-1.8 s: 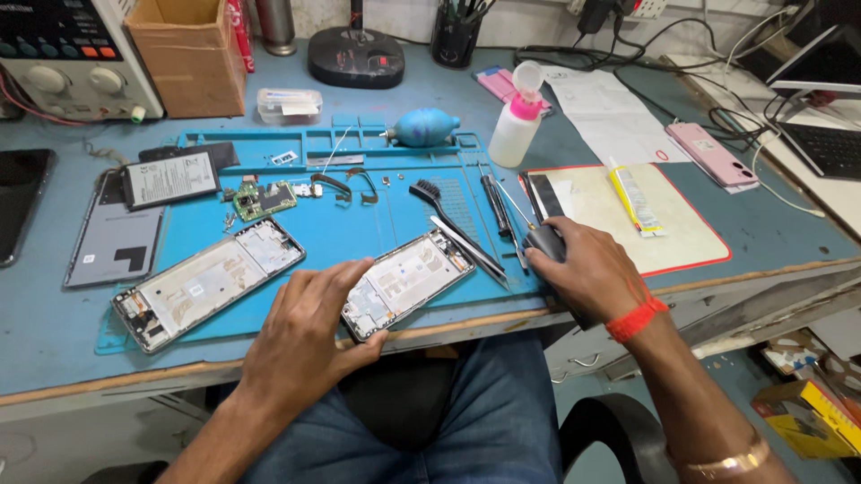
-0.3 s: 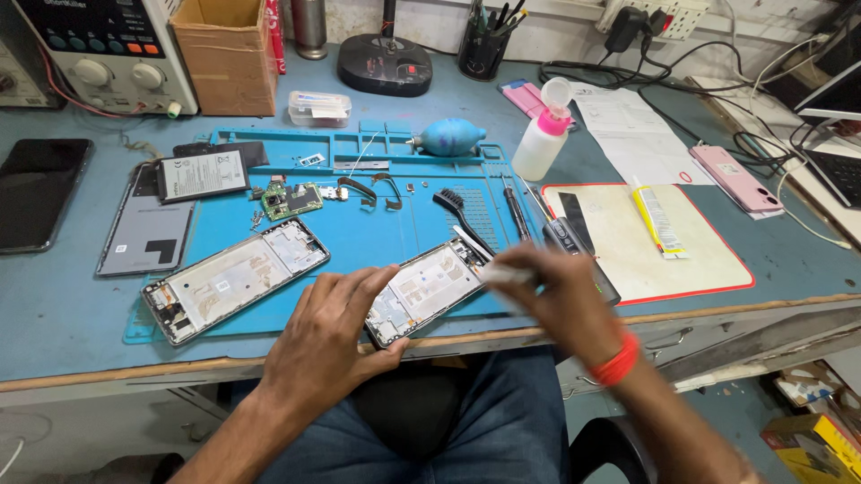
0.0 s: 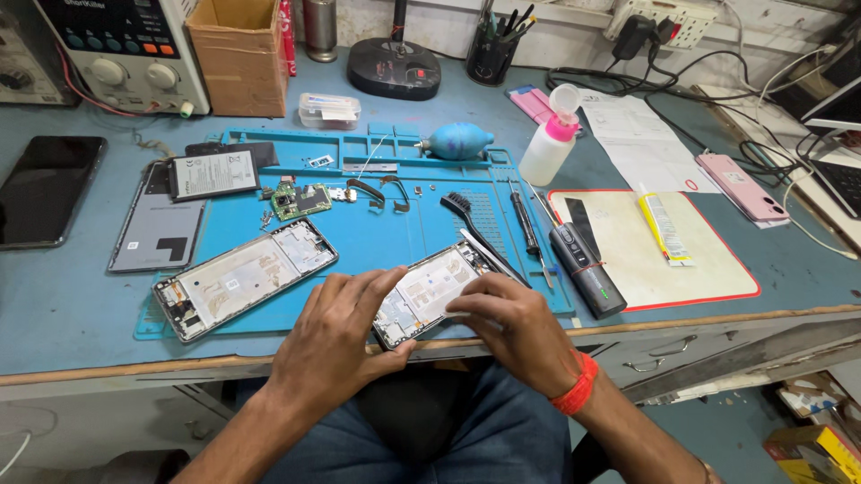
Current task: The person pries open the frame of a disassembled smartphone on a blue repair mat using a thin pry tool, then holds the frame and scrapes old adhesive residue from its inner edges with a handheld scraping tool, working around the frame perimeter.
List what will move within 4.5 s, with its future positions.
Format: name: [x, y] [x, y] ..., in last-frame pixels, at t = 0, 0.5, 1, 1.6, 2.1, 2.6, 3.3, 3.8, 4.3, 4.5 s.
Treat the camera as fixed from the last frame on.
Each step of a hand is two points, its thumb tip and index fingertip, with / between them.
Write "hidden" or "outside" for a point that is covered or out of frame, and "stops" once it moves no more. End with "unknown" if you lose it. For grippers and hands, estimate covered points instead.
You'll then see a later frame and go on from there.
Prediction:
small white cleaning cloth: [460, 315] hidden hidden hidden [501, 328] [472, 321] [450, 341] [469, 316] [468, 312] [474, 307]
right hand: [462, 322]/[450, 306] [448, 339]/[437, 322] [463, 325]/[450, 307] [453, 342]/[437, 317] [509, 306]/[496, 299] [462, 323]/[466, 307] [433, 331]/[429, 321] [449, 314]/[443, 303] [451, 308]/[451, 300] [452, 307]/[451, 296]

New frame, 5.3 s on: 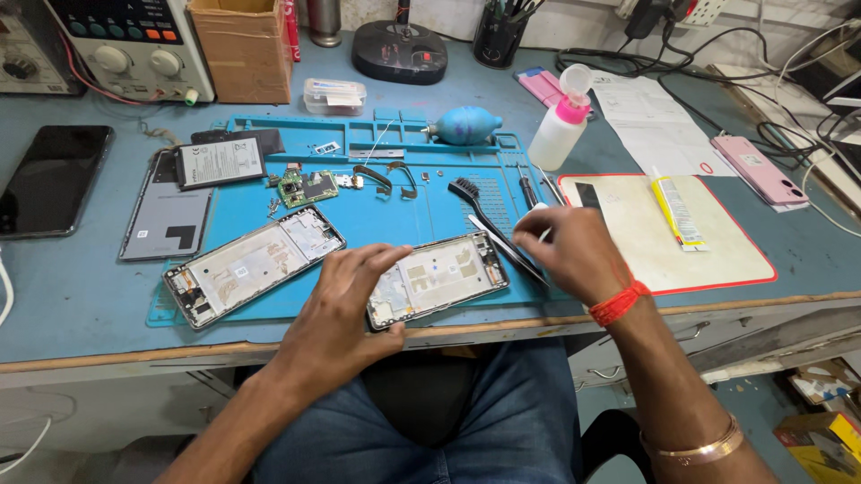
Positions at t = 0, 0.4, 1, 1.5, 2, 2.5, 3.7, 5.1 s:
silver smartphone frame: [435, 280] [435, 279] [443, 287] [453, 294] stops
metal tweezers: [502, 247] [503, 239] [552, 284] [545, 343] [538, 350] [524, 345] [534, 315] [533, 334]
left hand: [399, 333]/[405, 249] [394, 331]/[403, 245] [406, 340]/[410, 246] [416, 356]/[424, 256] [417, 357]/[426, 258] [419, 355]/[431, 260] [411, 348]/[415, 256] [420, 357]/[430, 269]
right hand: [521, 241]/[520, 229] [516, 264]/[510, 236] [519, 305]/[520, 296] [512, 340]/[523, 328] [499, 344]/[510, 332] [491, 339]/[491, 330] [525, 312]/[519, 301] [491, 324]/[507, 317]

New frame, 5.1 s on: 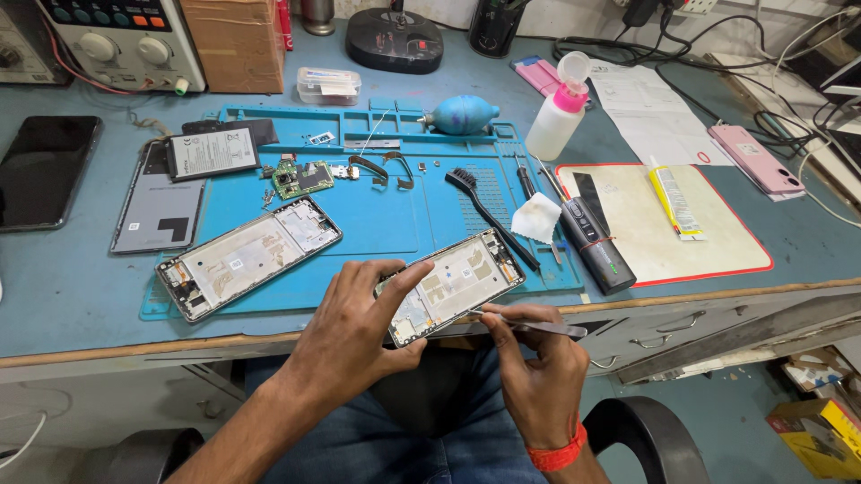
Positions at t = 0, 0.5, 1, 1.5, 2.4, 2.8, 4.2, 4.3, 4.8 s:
metal tweezers: [531, 324] [534, 328] [537, 332] [529, 335] [502, 310] [513, 316] [495, 308] [501, 303] [504, 305]
left hand: [418, 349]/[427, 260] [422, 348]/[436, 267] [420, 345]/[432, 265] [420, 345]/[432, 268] [411, 325]/[421, 297] [424, 322]/[420, 296] [433, 316]/[443, 301] [431, 317]/[441, 305] [429, 316]/[443, 296]
right hand: [489, 315]/[505, 307] [492, 320]/[505, 312] [495, 324]/[507, 315] [487, 323]/[491, 313] [496, 303]/[487, 302] [496, 306]/[486, 304] [473, 308]/[472, 307] [475, 305]/[472, 305] [500, 296]/[489, 294]

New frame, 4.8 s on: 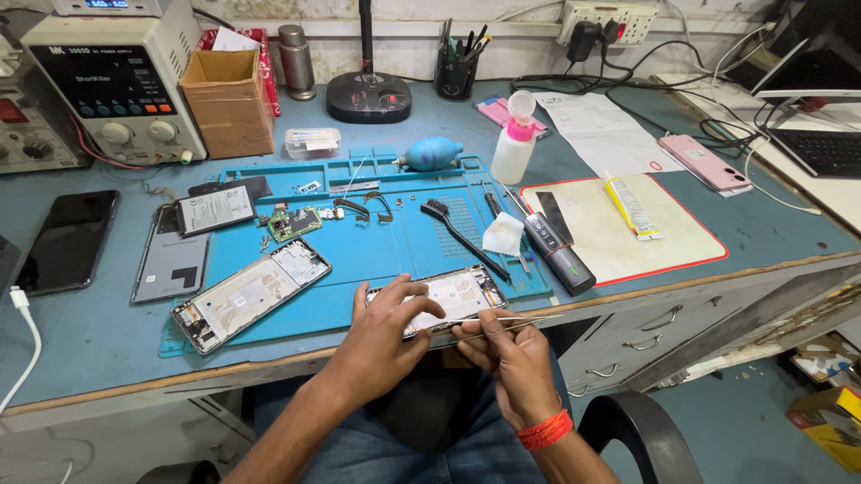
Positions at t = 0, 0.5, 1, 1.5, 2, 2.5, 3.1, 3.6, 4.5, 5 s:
metal tweezers: [495, 321] [500, 329] [495, 322] [495, 319] [496, 323] [509, 318] [504, 316] [518, 321] [490, 301] [506, 354]
left hand: [424, 339]/[435, 318] [437, 333]/[438, 322] [438, 334]/[439, 321] [439, 333]/[441, 320] [437, 332]/[438, 321] [438, 335]/[437, 323] [425, 343]/[430, 289] [425, 352]/[429, 277] [428, 351]/[426, 262] [434, 346]/[412, 256]
right hand: [490, 314]/[480, 313] [488, 315]/[477, 318] [486, 316]/[476, 316] [474, 318]/[469, 317] [485, 314]/[473, 312] [486, 313]/[474, 314] [487, 310]/[476, 310] [492, 322]/[487, 312] [469, 310]/[464, 308] [472, 343]/[469, 328]

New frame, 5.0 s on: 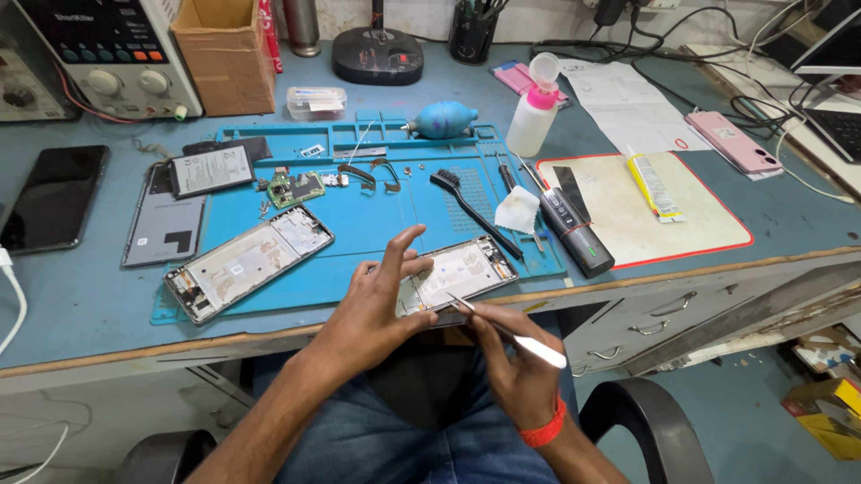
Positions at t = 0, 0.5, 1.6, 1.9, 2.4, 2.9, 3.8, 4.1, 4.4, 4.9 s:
metal tweezers: [511, 333] [505, 280] [515, 349] [543, 309] [527, 309] [507, 318] [508, 320] [507, 322] [515, 315] [528, 303]
left hand: [437, 322]/[419, 229] [439, 322]/[419, 228] [441, 317]/[416, 222] [434, 331]/[424, 232] [419, 325]/[435, 244] [420, 326]/[434, 237] [423, 327]/[428, 234] [426, 329]/[430, 236] [422, 329]/[437, 240] [414, 327]/[438, 250]
right hand: [477, 321]/[475, 306] [483, 287]/[477, 282] [489, 330]/[494, 317] [515, 304]/[512, 294] [497, 309]/[490, 298] [477, 318]/[472, 308] [478, 317]/[474, 310] [476, 320]/[474, 309] [485, 314]/[481, 304] [502, 303]/[503, 293]

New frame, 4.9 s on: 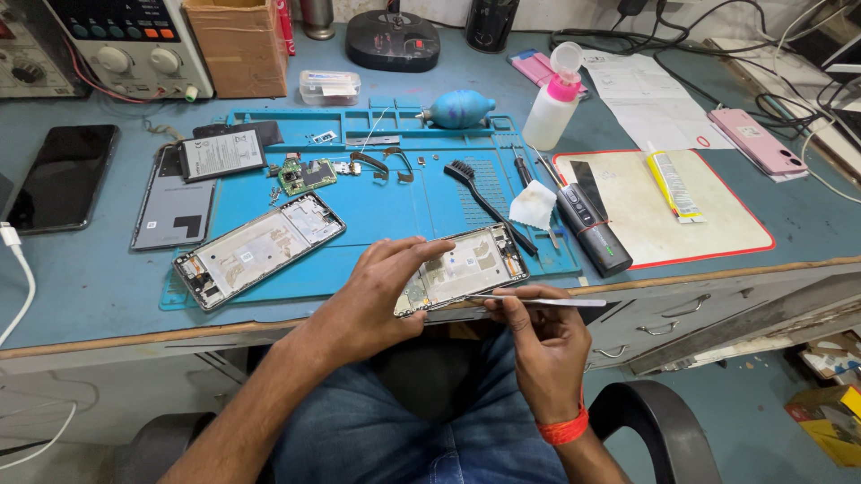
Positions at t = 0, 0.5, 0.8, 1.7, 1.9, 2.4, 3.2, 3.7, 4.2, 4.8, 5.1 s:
metal tweezers: [538, 300] [535, 288] [511, 293] [536, 278] [530, 282] [511, 293] [514, 296] [517, 293] stops
left hand: [421, 320]/[449, 242] [423, 318]/[449, 286] [426, 312]/[452, 291] [430, 312]/[453, 285] [430, 312]/[452, 286] [428, 314]/[451, 290] [453, 299]/[460, 294] [456, 278]/[451, 285] [453, 293]/[447, 282] [469, 311]/[446, 296] [447, 299]/[444, 292]
right hand: [511, 298]/[512, 288] [515, 284]/[511, 280] [519, 283]/[514, 279] [501, 285]/[506, 277] [500, 287]/[506, 277] [488, 296]/[493, 288] [516, 285]/[508, 281] [508, 283]/[501, 282] [504, 284]/[497, 283] [505, 283]/[496, 283] [510, 280]/[502, 279]

